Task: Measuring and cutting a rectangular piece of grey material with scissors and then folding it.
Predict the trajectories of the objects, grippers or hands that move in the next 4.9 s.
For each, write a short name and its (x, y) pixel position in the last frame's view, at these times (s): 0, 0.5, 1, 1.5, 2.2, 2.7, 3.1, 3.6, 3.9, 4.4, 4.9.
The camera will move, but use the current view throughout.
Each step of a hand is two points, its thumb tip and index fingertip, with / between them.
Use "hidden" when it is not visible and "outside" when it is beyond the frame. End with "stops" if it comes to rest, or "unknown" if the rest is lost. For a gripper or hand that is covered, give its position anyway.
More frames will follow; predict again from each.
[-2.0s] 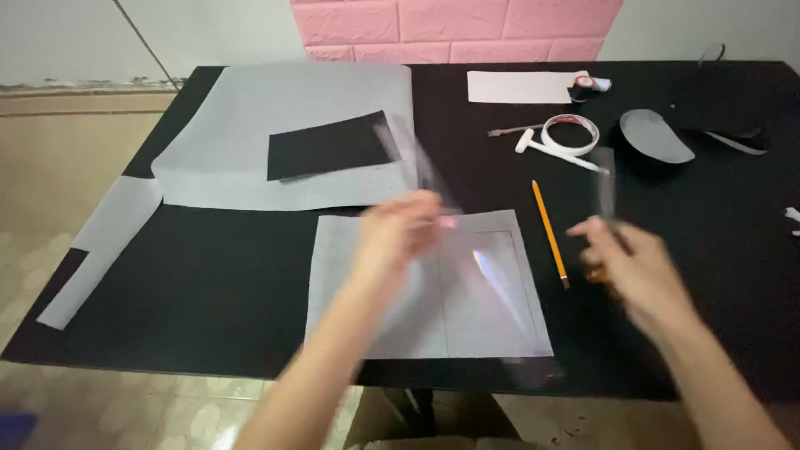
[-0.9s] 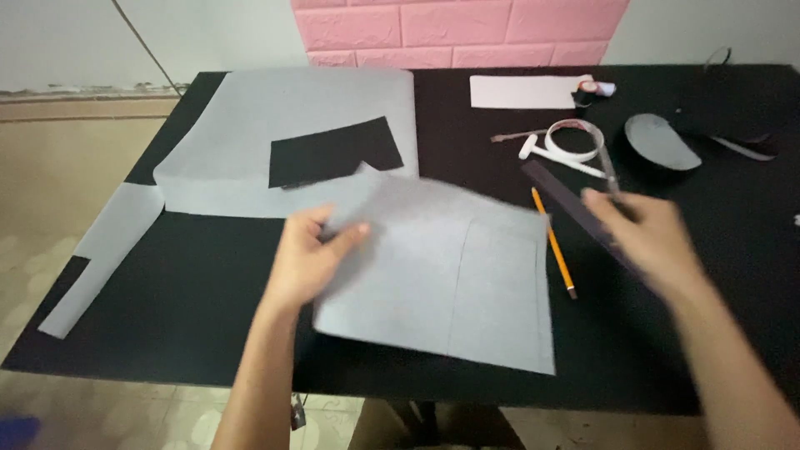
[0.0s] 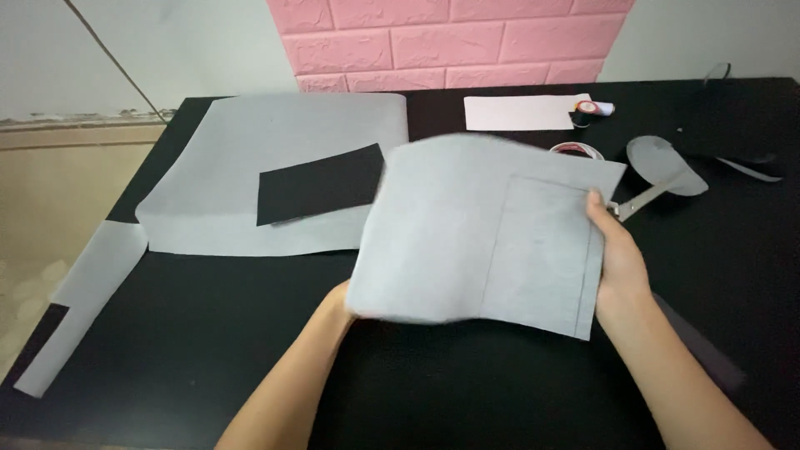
grey fabric sheet with drawn rectangle: (481, 235) (489, 224) (447, 202) (399, 169) (410, 219) (410, 213) (442, 220) (441, 214) (439, 211) (355, 154) (363, 153)
orange-handled scissors: (620, 212) (607, 210) (571, 161) (539, 172) (531, 208) (533, 203) (534, 205) (550, 192) (545, 198) (494, 226) (484, 236)
left hand: (412, 270)/(419, 254) (454, 250)/(452, 229) (444, 246)/(448, 228) (390, 209)/(382, 190) (435, 237)/(416, 237) (346, 206)/(316, 198) (344, 191)/(423, 217) (405, 225)/(399, 212) (402, 228)/(378, 246) (325, 191)/(316, 211) (330, 192)/(324, 201)
right hand: (585, 191)/(569, 203) (583, 196)/(570, 186) (477, 205)/(580, 149) (528, 214)/(528, 164) (478, 226)/(499, 202) (487, 235)/(509, 211) (482, 250)/(506, 221) (509, 225)/(527, 203) (499, 223)/(526, 206) (481, 239)/(470, 233) (468, 253)/(462, 253)

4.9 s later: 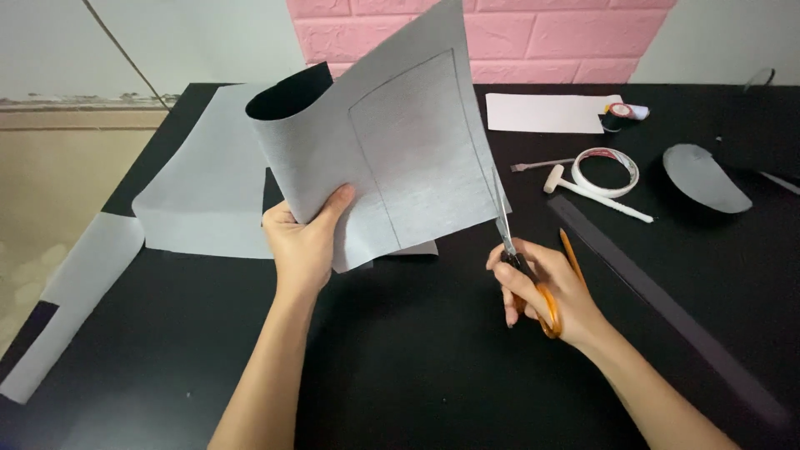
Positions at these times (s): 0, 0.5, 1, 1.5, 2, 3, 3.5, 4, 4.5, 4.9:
right hand: (494, 268)/(485, 267) (495, 268)/(487, 266) (495, 269)/(486, 265) (496, 271)/(487, 263) (496, 271)/(487, 262) (491, 275)/(487, 266) (489, 272)/(489, 271) (485, 272)/(491, 275) stops

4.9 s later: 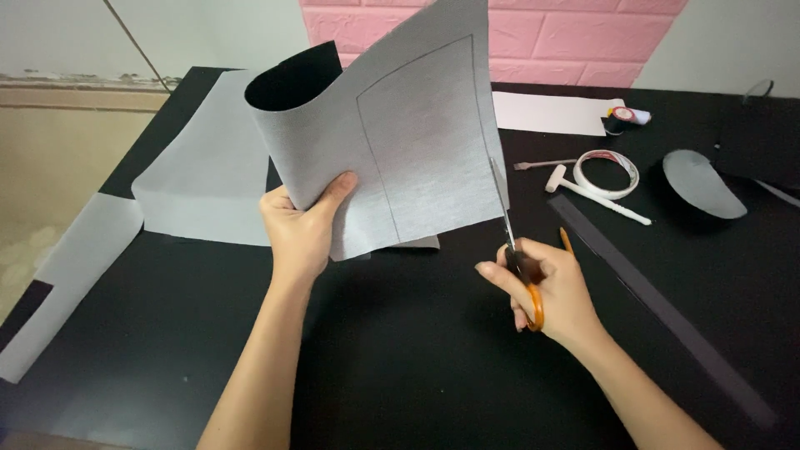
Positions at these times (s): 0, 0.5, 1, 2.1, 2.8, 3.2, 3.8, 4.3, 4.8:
grey fabric sheet with drawn rectangle: (384, 140) (398, 147) (416, 164) (413, 164) (433, 176) (437, 179) (438, 178) (434, 178) (447, 193)
orange-handled scissors: (511, 245) (519, 244) (528, 244) (527, 241) (542, 228) (541, 226) (540, 224) (537, 224) (547, 224)
left hand: (345, 180)/(336, 189) (356, 185)/(345, 196) (373, 192)/(361, 206) (371, 192)/(362, 205) (393, 203)/(375, 220) (399, 201)/(382, 221) (401, 201)/(383, 217) (398, 201)/(382, 218) (414, 206)/(395, 224)
right hand: (484, 271)/(494, 273) (495, 262)/(495, 268) (502, 264)/(500, 263) (503, 262)/(508, 271) (505, 254)/(510, 267) (510, 251)/(516, 269) (508, 261)/(523, 274) (513, 264)/(518, 259) (513, 253)/(515, 260)

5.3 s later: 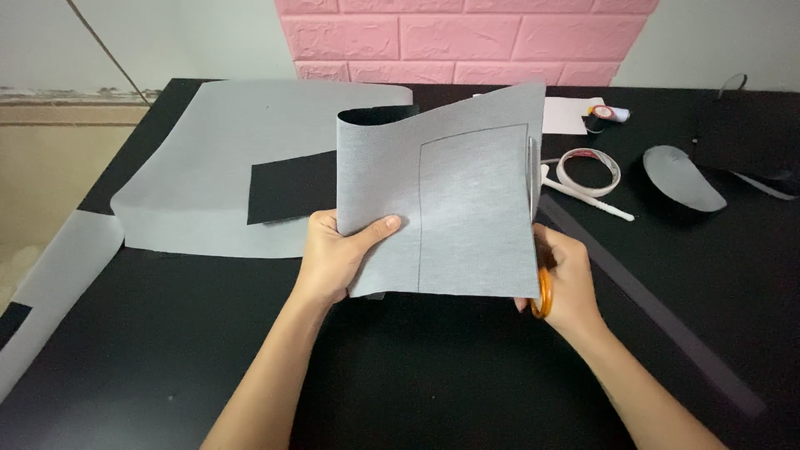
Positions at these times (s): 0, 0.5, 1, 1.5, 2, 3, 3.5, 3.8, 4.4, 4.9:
grey fabric sheet with drawn rectangle: (439, 202) (438, 202) (435, 200) (445, 212) (448, 214) (447, 214) (450, 223) (453, 227) (448, 227) (411, 198)
orange-handled scissors: (535, 222) (534, 224) (531, 223) (541, 225) (544, 227) (540, 225) (548, 226) (552, 225) (547, 225) (527, 226)
left hand: (401, 220)/(383, 233) (407, 214)/(388, 228) (405, 216)/(384, 232) (413, 229)/(390, 240) (412, 232)/(390, 242) (420, 229)/(397, 239) (423, 235)/(402, 239) (426, 238)/(408, 240) (419, 238)/(402, 241) (295, 162)/(342, 176)
right hand: (495, 260)/(510, 264) (497, 252)/(513, 262) (498, 253)/(512, 265) (506, 228)/(507, 249) (501, 239)/(511, 254) (500, 240)/(511, 260) (509, 224)/(519, 256) (516, 218)/(524, 255) (507, 223)/(517, 251) (501, 240)/(512, 256)

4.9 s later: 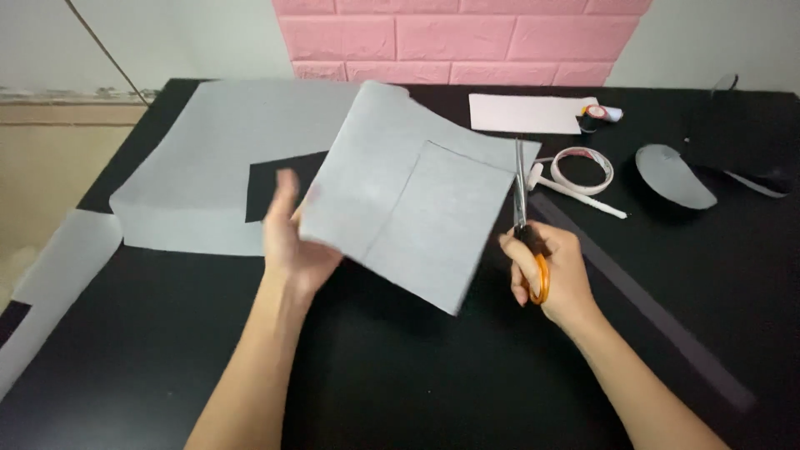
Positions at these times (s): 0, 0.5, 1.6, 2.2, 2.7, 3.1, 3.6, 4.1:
grey fabric sheet with drawn rectangle: (408, 198) (415, 205) (359, 151) (353, 151) (349, 153) (350, 152) (363, 157) (363, 158)
orange-handled scissors: (521, 225) (513, 229) (480, 252) stops
left hand: (293, 162)/(340, 176) (380, 227)/(364, 240) (292, 177)/(305, 200) (288, 172)/(298, 199) (286, 171)/(296, 199) (286, 173)/(297, 201) (298, 180)/(307, 209) (299, 180)/(309, 204)
right hand: (496, 238)/(507, 254) (492, 244)/(497, 251) (463, 277)/(467, 288) (460, 278)/(469, 291) (457, 283)/(469, 290) (460, 278)/(468, 291) stops

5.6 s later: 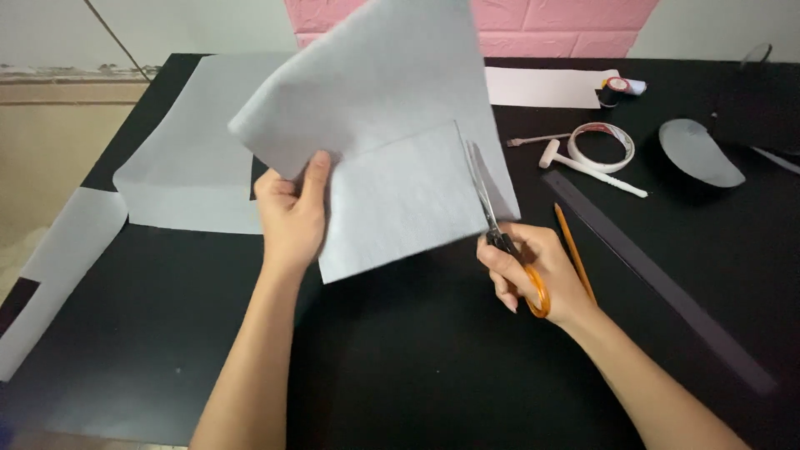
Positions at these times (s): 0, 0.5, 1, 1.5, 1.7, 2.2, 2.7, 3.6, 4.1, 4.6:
grey fabric sheet with drawn rectangle: (381, 140) (396, 145) (399, 145) (395, 144) (394, 144) (398, 146) (412, 156) (410, 155) (418, 164) (429, 173)
orange-handled scissors: (495, 231) (504, 233) (504, 232) (502, 229) (500, 229) (504, 233) (505, 224) (503, 223) (509, 228) (516, 221)
left hand: (318, 159)/(327, 185) (328, 159)/(338, 183) (331, 158)/(338, 182) (327, 157)/(334, 182) (328, 157)/(334, 182) (334, 156)/(340, 183) (351, 161)/(353, 190) (346, 162)/(349, 194) (355, 165)/(357, 197) (374, 171)/(371, 204)
right hand: (472, 247)/(487, 270) (476, 246)/(491, 266) (477, 244)/(488, 257) (473, 242)/(488, 260) (470, 247)/(487, 259) (476, 252)/(486, 269) (479, 257)/(489, 257) (481, 258)/(494, 263) (485, 248)/(491, 261) (485, 254)/(501, 259)

